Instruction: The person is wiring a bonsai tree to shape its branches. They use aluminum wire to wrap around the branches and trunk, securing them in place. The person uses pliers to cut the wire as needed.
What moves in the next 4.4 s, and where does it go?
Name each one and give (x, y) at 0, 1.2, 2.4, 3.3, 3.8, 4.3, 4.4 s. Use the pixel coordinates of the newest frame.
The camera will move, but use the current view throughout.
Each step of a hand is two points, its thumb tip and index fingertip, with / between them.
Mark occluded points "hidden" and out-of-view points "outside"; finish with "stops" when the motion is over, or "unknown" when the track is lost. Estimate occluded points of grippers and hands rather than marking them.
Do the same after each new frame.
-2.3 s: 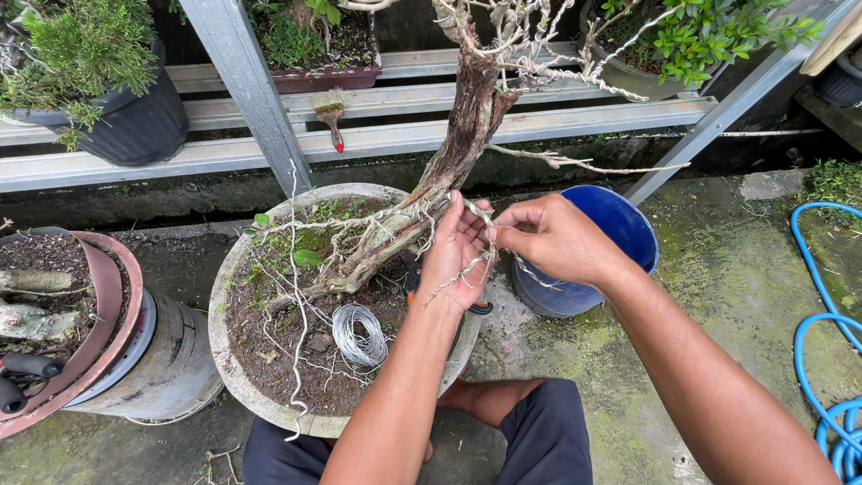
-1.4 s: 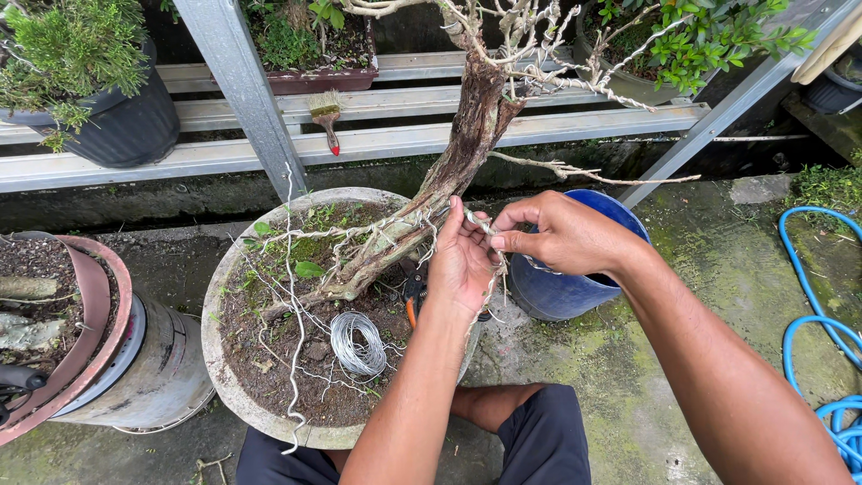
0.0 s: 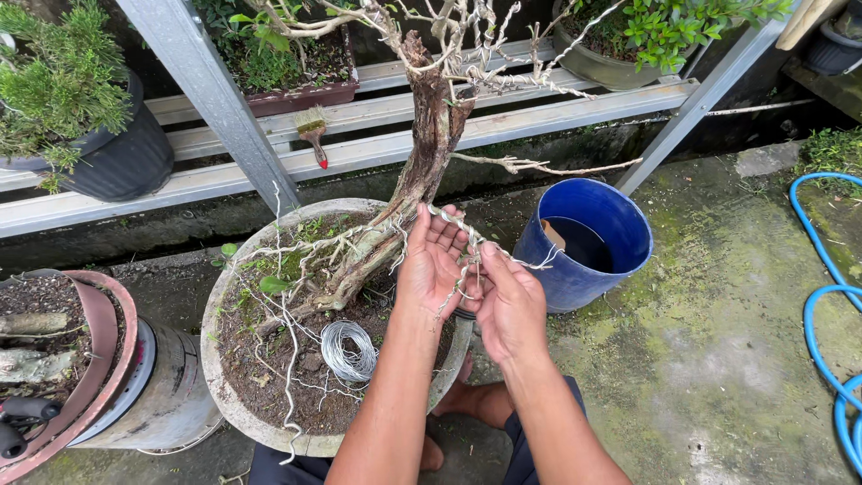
wire-wrapped bonsai branch: (474, 240) (482, 231) (486, 227) (474, 234) (481, 238) (478, 233) (474, 229)
left hand: (420, 205)/(451, 210) (427, 199)/(456, 211) (427, 202)/(458, 212) (429, 326)/(435, 313) (438, 249)/(434, 216) (442, 213)/(439, 218) (445, 215)/(438, 216)
right hand: (485, 245)/(470, 251) (481, 226)/(476, 224) (487, 220)/(481, 219) (488, 276)/(475, 267) (488, 240)/(472, 242) (478, 222)/(469, 228) (474, 218)/(459, 226)

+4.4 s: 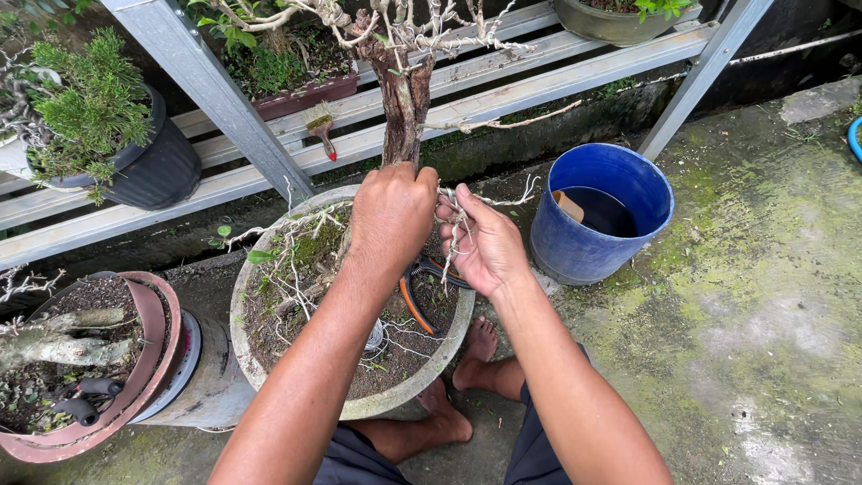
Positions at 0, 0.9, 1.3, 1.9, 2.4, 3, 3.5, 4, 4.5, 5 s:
wire-wrapped bonsai branch: (458, 199) (448, 184) (444, 174) (447, 180) (448, 179) (442, 165) (446, 169) (446, 162) (442, 157) (441, 164)
left hand: (428, 188)/(421, 190) (422, 182)/(414, 177) (420, 174)/(412, 170) (422, 184)/(415, 175) (428, 188)/(378, 136) (420, 174)/(385, 131) (420, 181)/(384, 126) (417, 175)/(383, 124) (412, 169)/(382, 122) (404, 171)/(388, 153)
right hand: (456, 189)/(444, 198) (445, 176)/(439, 176) (440, 167)/(436, 167) (450, 163)/(437, 175) (454, 164)/(441, 175) (444, 150)/(433, 159) (450, 157)/(437, 168) (450, 152)/(440, 161) (445, 147)/(439, 154) (446, 154)/(442, 161)

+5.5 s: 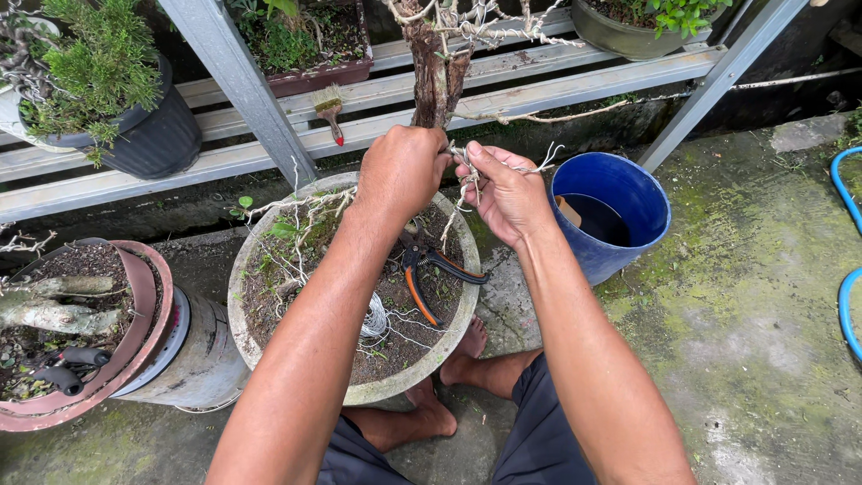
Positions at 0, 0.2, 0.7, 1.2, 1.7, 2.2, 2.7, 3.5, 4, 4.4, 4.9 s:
left hand: (441, 158)/(438, 159) (444, 157)/(438, 161) (444, 160)/(438, 160) (444, 160)/(438, 159) (445, 158)/(439, 160) (445, 159)/(438, 160) (445, 158)/(439, 161) (446, 158)/(440, 160) (444, 158)/(440, 160) (451, 158)/(438, 160) (356, 340)/(373, 326)
right hand: (469, 146)/(465, 154) (469, 142)/(464, 151) (517, 176)/(536, 163) (494, 154)/(514, 157) (501, 154)/(513, 168) (470, 171)/(470, 182) (476, 177)/(480, 195) (513, 191)/(516, 173) (475, 158)/(468, 158) (479, 165)/(473, 163) (484, 165)/(475, 163)

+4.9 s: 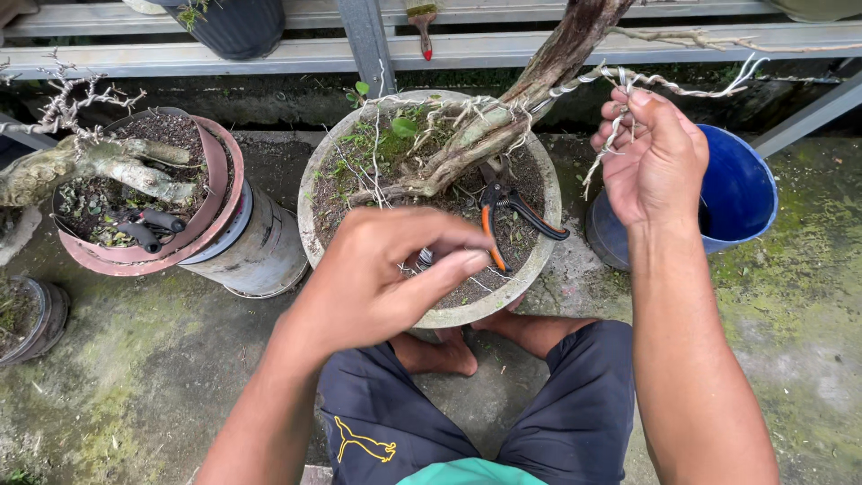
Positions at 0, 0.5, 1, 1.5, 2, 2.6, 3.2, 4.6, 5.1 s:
short piece of aluminum wire: hidden hidden hidden (407, 266) (385, 265) (353, 264) (364, 314) (372, 334) (380, 359)
wire-wrapped bonsai branch: (625, 79) (628, 79) (626, 79) (624, 82) (620, 81) (624, 83) (611, 120) (607, 127) (607, 127)
left hand: (482, 259)/(495, 249) (408, 275)/(395, 270) (403, 269)/(397, 267) (368, 245)/(360, 251) (343, 198)/(345, 208) (305, 173)/(307, 179) (304, 309)/(313, 316) (352, 340)/(360, 346) (357, 366)/(359, 373)
right hand: (633, 97)/(619, 94) (629, 93)/(616, 89) (630, 92)/(617, 90) (630, 94)/(614, 93) (630, 96)/(618, 97) (629, 93)/(612, 95) (666, 136)/(582, 150) (364, 362)/(361, 354) (387, 403)/(383, 358)

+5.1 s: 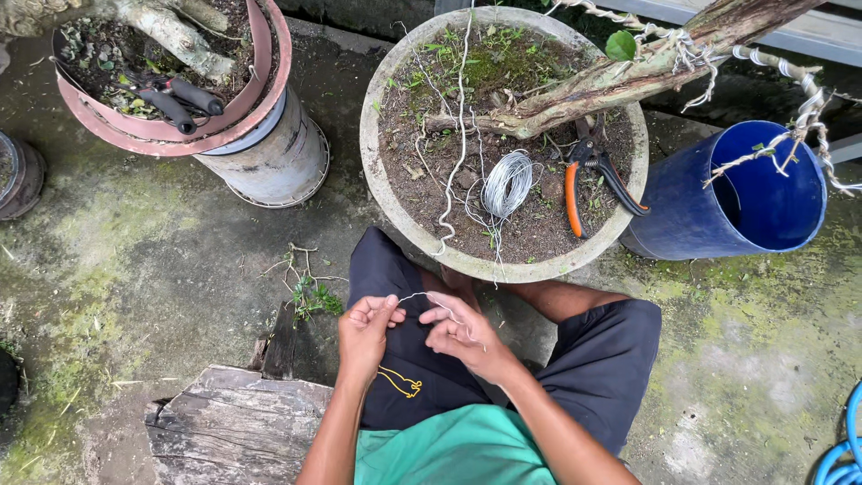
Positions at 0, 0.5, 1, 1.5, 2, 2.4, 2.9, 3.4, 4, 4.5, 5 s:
short piece of aluminum wire: (424, 295) (442, 307) (472, 319) (496, 325) (517, 322) (529, 317) (494, 327) (621, 257) (696, 231) (707, 220) (709, 221)
left hand: (396, 297)/(396, 305) (394, 285)/(393, 295) (414, 269)/(417, 278) (422, 263)/(424, 275) (450, 270)/(452, 269) (457, 257)/(453, 260) (514, 222)/(508, 229) (696, 132)/(698, 150) (786, 82)/(783, 99) (824, 77)/(810, 92) (825, 75)/(814, 93)
right hand: (431, 341)/(430, 295) (490, 350)/(469, 333) (525, 363)/(512, 367) (577, 378)/(548, 377) (593, 376)/(572, 375) (605, 381)/(578, 376) (801, 264)/(757, 241) outside/(793, 170) (835, 150)/(795, 143) (837, 139)/(806, 128) (859, 121)/(831, 120)

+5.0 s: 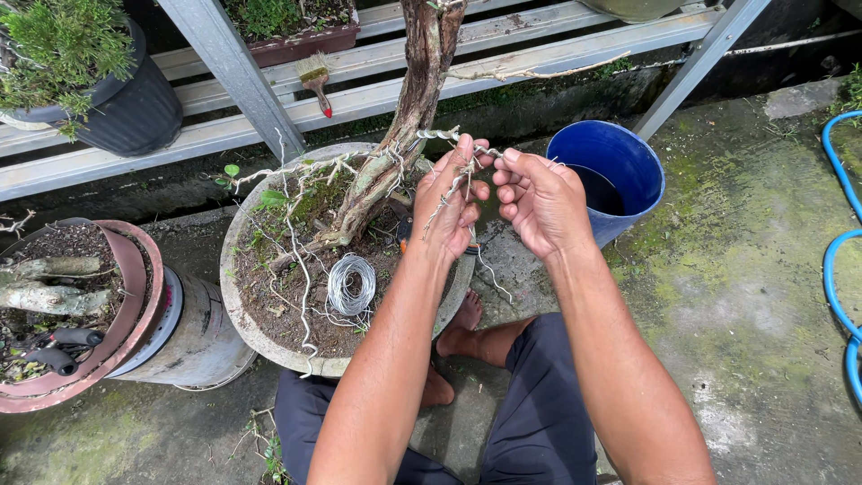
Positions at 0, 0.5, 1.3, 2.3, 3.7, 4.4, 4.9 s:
short piece of aluminum wire: (480, 256) (478, 254) (479, 252) (494, 271) (528, 256) (438, 296) (417, 234)
left hand: (468, 138)/(484, 144) (469, 135)/(486, 141) (467, 134)/(485, 139) (509, 170)/(509, 176) (512, 146)/(520, 155) (445, 216)/(453, 199) (443, 225)/(428, 199)
right hand: (506, 154)/(495, 159) (504, 148)/(500, 147) (543, 136)/(519, 159) (541, 154)/(531, 178) (547, 144)/(545, 147) (561, 143)/(538, 156) (473, 188)/(471, 185)

